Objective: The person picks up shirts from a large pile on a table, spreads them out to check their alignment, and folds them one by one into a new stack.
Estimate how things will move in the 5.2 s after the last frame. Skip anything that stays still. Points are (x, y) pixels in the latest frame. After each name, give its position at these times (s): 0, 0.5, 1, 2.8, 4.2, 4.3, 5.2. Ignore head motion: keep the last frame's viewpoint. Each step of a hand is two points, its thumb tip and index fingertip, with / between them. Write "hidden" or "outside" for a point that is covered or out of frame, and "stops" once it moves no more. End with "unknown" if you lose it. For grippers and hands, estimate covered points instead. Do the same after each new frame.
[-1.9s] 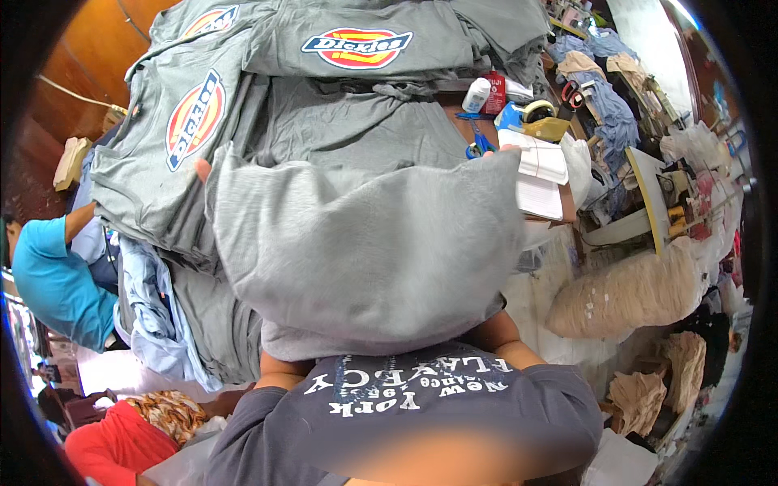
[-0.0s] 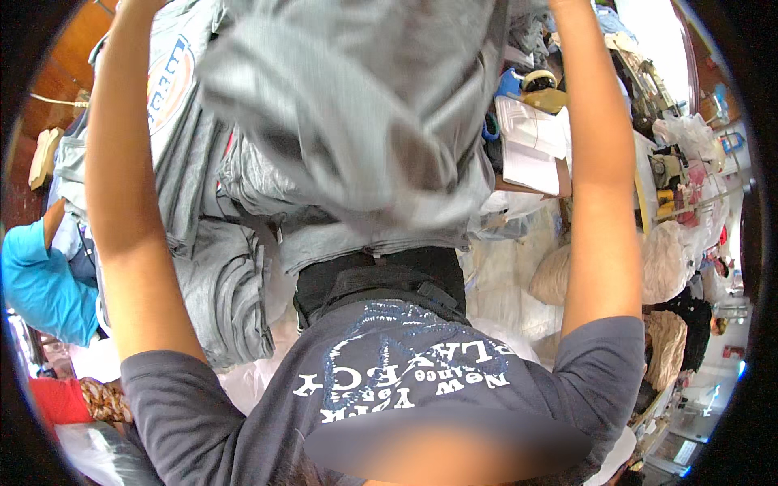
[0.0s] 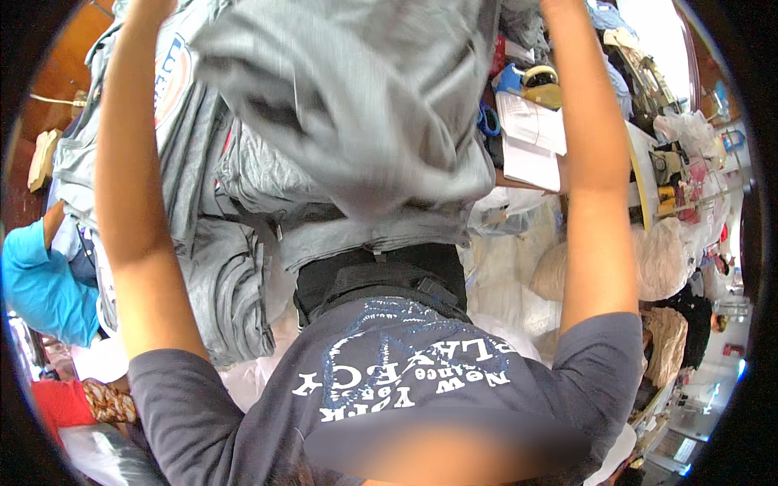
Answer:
gray Dickies tank top: (353, 91) (348, 86) (349, 64) (385, 154) hidden hidden (339, 125)
left hand: outside (264, 91)/(240, 60) (215, 96)/(220, 95) unknown
right hand: outside (433, 149)/(439, 116) (524, 144)/(530, 121) unknown

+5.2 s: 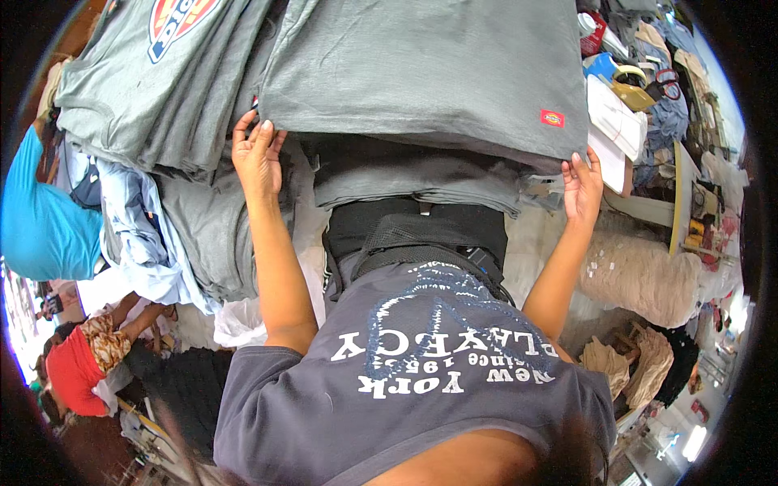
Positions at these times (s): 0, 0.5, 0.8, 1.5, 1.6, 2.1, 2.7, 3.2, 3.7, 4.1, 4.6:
gray Dickies tank top: (419, 55) (438, 58) (454, 51) (451, 37) (446, 39) (430, 34) (439, 99) (442, 95) (432, 130) (424, 139) (425, 138)
left hand: (270, 124)/(255, 113) (262, 131)/(247, 117) (260, 132)/(245, 111) (254, 88)/(252, 114) (259, 87)/(249, 112) (257, 86)/(245, 120) (272, 234)/(268, 219) (279, 140)/(265, 145) (396, 110)/(385, 74) (305, 49)/(314, 38) (308, 103)/(331, 97)
right hand: (579, 157)/(586, 147) (568, 168)/(587, 146) (567, 168)/(583, 148) (579, 142)/(581, 136) (576, 134)/(579, 130) (579, 125)/(582, 125) (542, 236)/(539, 231) (561, 177)/(569, 178) (526, 112)/(539, 108) (537, 170)/(543, 163) (520, 80)/(500, 72)

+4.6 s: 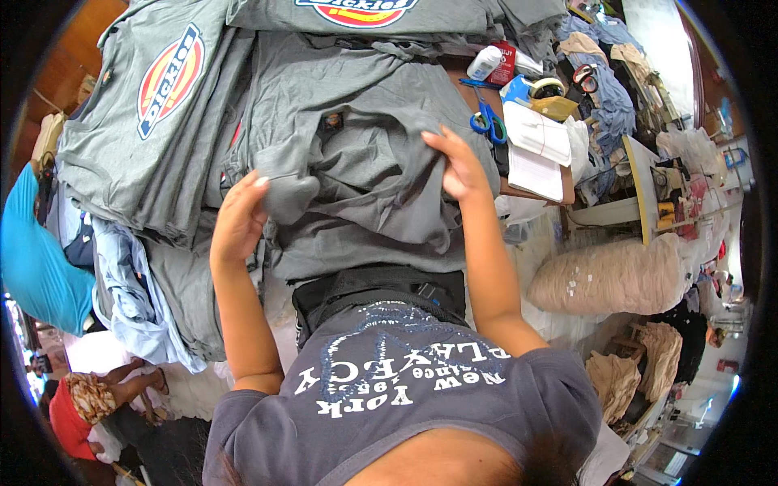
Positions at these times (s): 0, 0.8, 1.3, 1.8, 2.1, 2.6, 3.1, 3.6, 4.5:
gray Dickies tank top: (359, 194) (369, 276) (369, 201) (373, 200) (375, 200) (369, 212) (376, 207) (377, 208) (396, 294)
left hand: (261, 176)/(281, 170) (67, 219)/(88, 159) (251, 125)/(254, 116) (284, 242)/(278, 218) (285, 244)/(283, 228) (242, 230)/(238, 230) (253, 181)/(248, 171) (295, 130)/(267, 121) (115, 309)/(123, 251)
right hand: (435, 126)/(419, 124) (699, 213)/(680, 181) (489, 108)/(472, 104) (466, 227)/(466, 216) (459, 241)/(469, 230) (471, 241)/(475, 229) (501, 174)/(501, 169) (441, 117)/(465, 103) (642, 254)/(620, 210)

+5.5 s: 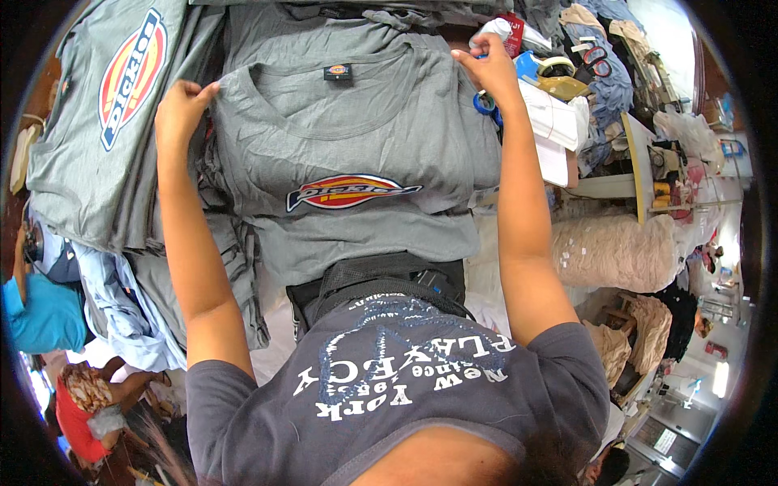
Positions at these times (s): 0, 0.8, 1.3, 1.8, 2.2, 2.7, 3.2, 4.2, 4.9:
gray Dickies tank top: (353, 182) (354, 179) (381, 214) (367, 216) (363, 182) (362, 178) (365, 181) (368, 211) (365, 170)
left hand: (222, 83)/(202, 85) (214, 34)/(211, 36) (114, 55)/(121, 46) (245, 54)/(237, 57) (263, 60)/(257, 61) (251, 55)/(248, 58) (233, 67)/(231, 60) (243, 62)/(235, 61) (333, 172)/(333, 146)
right hand: (454, 53)/(475, 45) (465, 44)/(465, 27) (614, 117)/(607, 83) (466, 72)/(462, 52) (455, 70)/(460, 57) (465, 72)/(472, 57) (498, 76)/(489, 61) (449, 56)/(452, 46) (393, 176)/(395, 142)

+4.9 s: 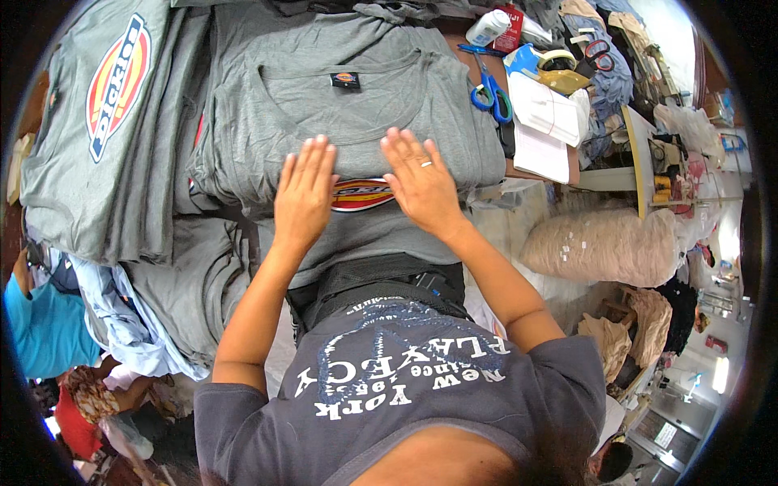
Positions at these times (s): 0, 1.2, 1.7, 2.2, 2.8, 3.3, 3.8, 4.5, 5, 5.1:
gray Dickies tank top: (361, 170) (345, 175) (339, 172) (350, 179) (354, 174) (363, 140) (362, 133) (350, 145) (338, 179) (333, 186)
left hand: (329, 172)/(328, 146) (453, 201)/(460, 155) (418, 152)/(428, 120) (255, 61)/(241, 64) (239, 47)/(229, 50) outside outside (219, 92)/(209, 84) (185, 207)/(177, 204) (187, 191)/(179, 185)
right hand: (390, 176)/(392, 141) (426, 44)/(437, 41) (423, 38)/(431, 38) (425, 50)/(429, 44) (442, 24)/(449, 24) outside outside (477, 51)/(480, 49) (491, 196)/(500, 189) (478, 208)/(486, 199)

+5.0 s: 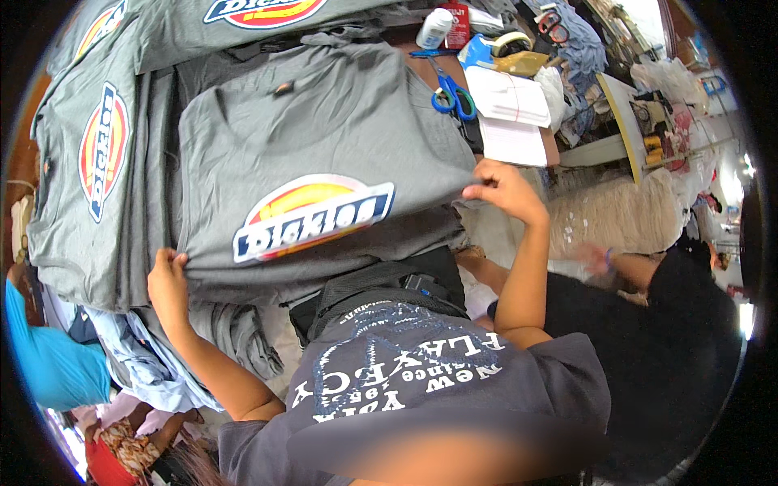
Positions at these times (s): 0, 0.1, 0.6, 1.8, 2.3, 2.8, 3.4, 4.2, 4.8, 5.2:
gray Dickies tank top: (319, 207) (315, 214) (339, 200) (331, 193) (369, 204) (328, 204) (334, 191) (333, 192) (325, 190) (323, 192)
left hand: (184, 253)/(177, 252) (184, 239)/(176, 234) (381, 66)/(376, 78) (243, 78)/(284, 65) (417, 75)/(405, 73) (248, 244)/(235, 247) (330, 276)/(334, 260) (321, 274)/(327, 248) (303, 271)/(293, 261) (328, 298)/(328, 290)
right hand: (466, 196)/(476, 187) (456, 210)/(464, 200) (431, 228)/(435, 212) (428, 234)/(438, 232) (513, 195)/(512, 197) (244, 107)/(259, 83) (358, 38)/(335, 51) (340, 57)/(332, 59) (348, 65)/(335, 55) (344, 58)/(333, 51)

